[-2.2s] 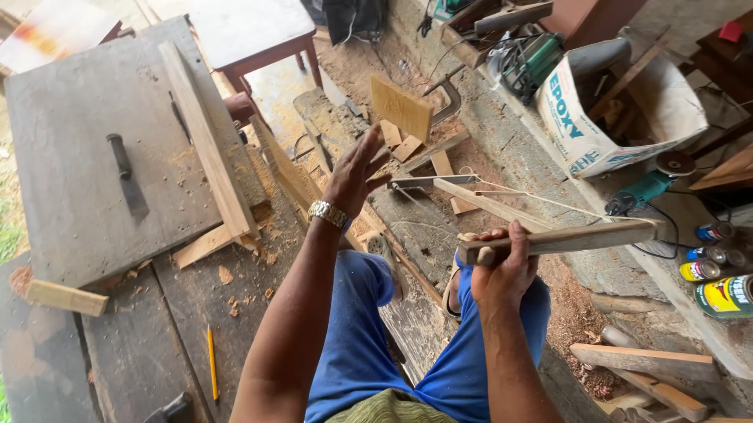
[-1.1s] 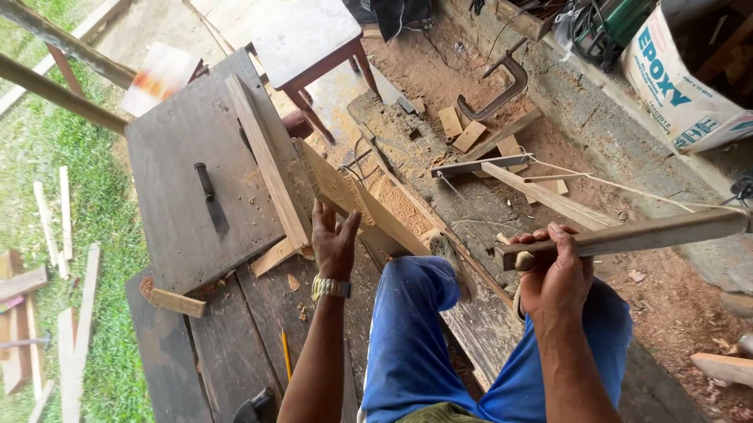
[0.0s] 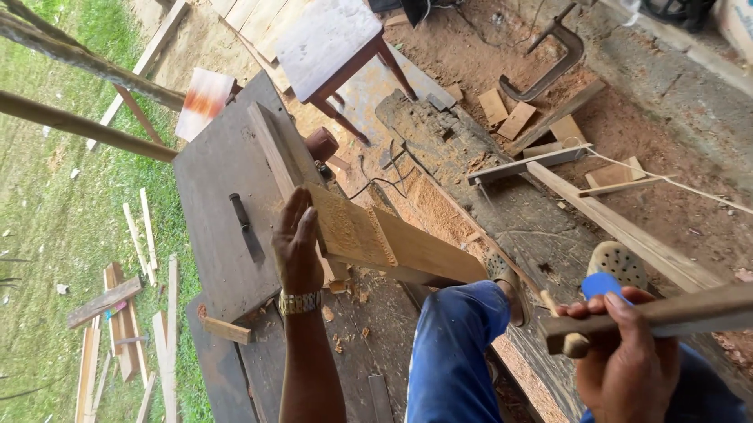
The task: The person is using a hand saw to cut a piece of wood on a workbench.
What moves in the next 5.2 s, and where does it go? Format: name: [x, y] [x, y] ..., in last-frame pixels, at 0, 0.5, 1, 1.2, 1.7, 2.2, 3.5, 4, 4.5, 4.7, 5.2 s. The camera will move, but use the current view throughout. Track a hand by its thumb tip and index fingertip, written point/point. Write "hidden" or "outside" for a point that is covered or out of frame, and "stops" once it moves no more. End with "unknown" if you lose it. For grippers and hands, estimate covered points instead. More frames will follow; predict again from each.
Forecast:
wooden frame saw: [612, 221] [602, 210] [592, 199] [588, 194] [553, 191] [537, 211] [526, 200] [373, 182] [205, 161] [215, 278] [227, 364]
thick notched wooden plank: [382, 239] [386, 230] [379, 227] [373, 237] [336, 247] [309, 241] [328, 286] [300, 276] [319, 284] [322, 244] [305, 250]
left hand: [307, 210]/[293, 188] [336, 207]/[318, 179] [326, 202]/[302, 180] [328, 217]/[294, 184] [305, 219]/[300, 210] [321, 236]/[288, 220] [304, 226]/[315, 210] [311, 261]/[289, 231] [332, 242]/[295, 217] [343, 208]/[309, 200] [325, 220]/[289, 201]

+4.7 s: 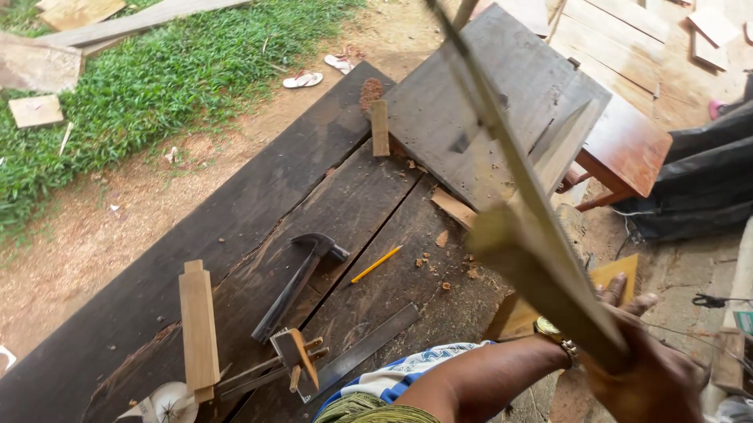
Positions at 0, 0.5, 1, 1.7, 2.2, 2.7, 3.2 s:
wooden frame saw: [524, 188] [405, 186] [379, 191] [367, 205] stops
thick notched wooden plank: [576, 296] [575, 286] [565, 278] [550, 289] [573, 341] [604, 401] outside
left hand: [644, 336]/[648, 304] [641, 328]/[659, 296] [589, 302]/[600, 269] [602, 330]/[636, 299] [628, 389]/[628, 340] outside/[581, 416] [516, 392]/[489, 390]
right hand: [612, 353]/[615, 338] [441, 301]/[437, 286] [391, 340]/[380, 304] [472, 346]/[477, 317] [697, 409]/[677, 393] outside outside

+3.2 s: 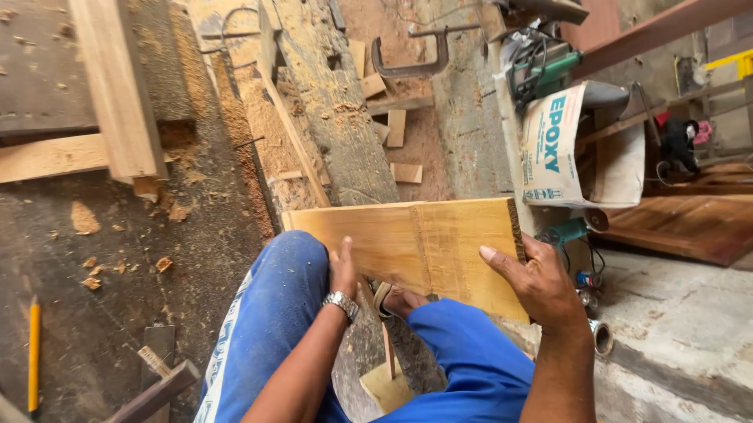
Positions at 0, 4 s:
thick notched wooden plank: [412, 249] outside
left hand: [347, 238]/[335, 246] [473, 179]/[470, 89]
right hand: [485, 254]/[484, 243] [526, 380]/[549, 329]

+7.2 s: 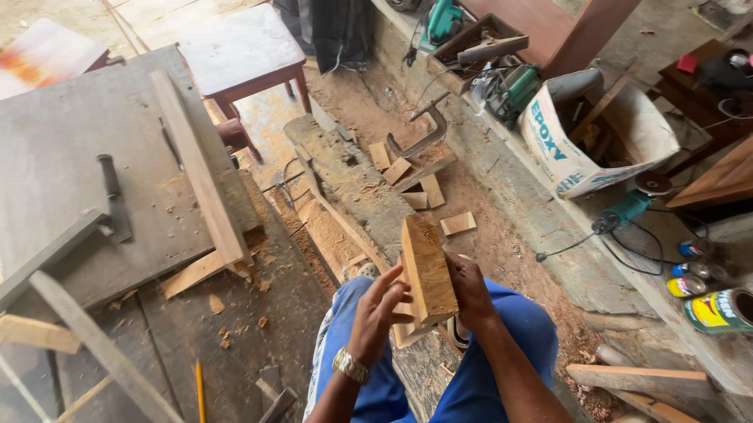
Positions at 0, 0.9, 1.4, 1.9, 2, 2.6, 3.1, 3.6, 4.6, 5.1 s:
thick notched wooden plank: [424, 276] [368, 253] [358, 236] [316, 216] [310, 217] [287, 227] [302, 227] [310, 229] [302, 243] [307, 239]
left hand: [399, 288]/[400, 267] [347, 266]/[354, 246] [336, 249]/[343, 234] [298, 217]/[278, 207] [289, 211]/[272, 197] [263, 219]/[278, 218] [266, 216]/[272, 213] [321, 272]/[291, 246] [328, 265]/[327, 276] [346, 273]/[339, 257]
right hand: [443, 256]/[425, 265] [386, 245]/[369, 237] [379, 224]/[358, 219] [349, 206]/[329, 219] [355, 208]/[331, 217] [366, 247]/[362, 239] [404, 261]/[403, 247] [402, 254]/[401, 241] [357, 282]/[357, 267] [354, 271]/[361, 233]

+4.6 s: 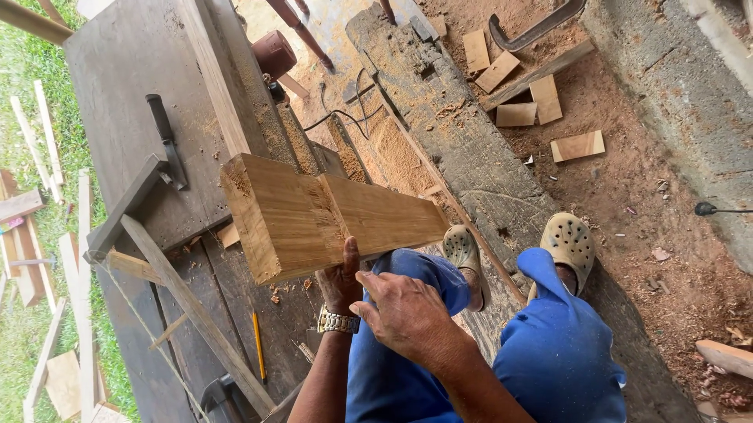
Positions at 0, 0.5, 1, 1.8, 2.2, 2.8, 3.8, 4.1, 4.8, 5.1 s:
thick notched wooden plank: [324, 217] [303, 228] [330, 217] [376, 201] [370, 204] [362, 212] [287, 203] [279, 208] [313, 176] [314, 171]
left hand: [352, 244]/[353, 252] [366, 260]/[359, 242] [414, 227]/[358, 203] [414, 236]/[410, 216] [447, 237]/[461, 239] [406, 229]/[428, 229] [361, 215]/[380, 208] [352, 212]/[378, 206] [351, 212]/[378, 205] [345, 209]/[373, 196]
right hand: [351, 310]/[361, 278] [345, 298]/[363, 241] [388, 244]/[404, 230] [420, 214]/[437, 180] [414, 221]/[425, 185] [399, 242]/[406, 213] [341, 227]/[317, 222] [303, 231]/[322, 218] [346, 264]/[374, 210] [441, 300]/[449, 277]

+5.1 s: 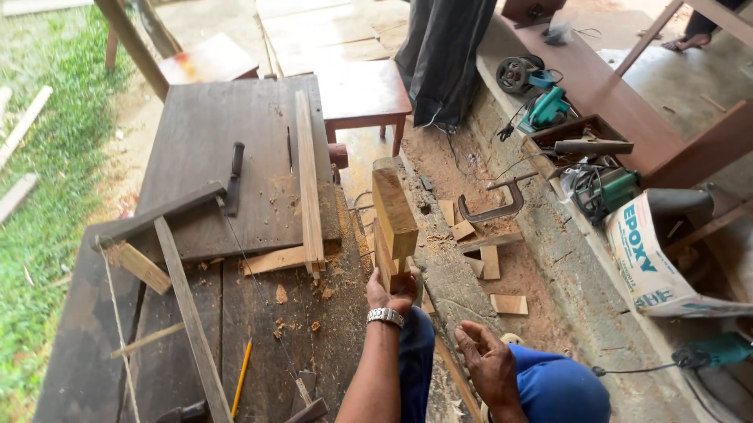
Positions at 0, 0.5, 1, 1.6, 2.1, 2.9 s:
wooden frame saw: [191, 320] [191, 320] [191, 320] [191, 320] [192, 339] [185, 302]
left hand: [376, 267]/[400, 265] [376, 275]/[406, 275] [378, 273]/[408, 269] [370, 282]/[377, 286] [242, 357]/[237, 366] [225, 369]/[210, 366]
right hand: [459, 334]/[462, 325] [445, 346]/[446, 337] [439, 376]/[444, 356] [435, 389]/[444, 362] [432, 393]/[444, 393] unknown

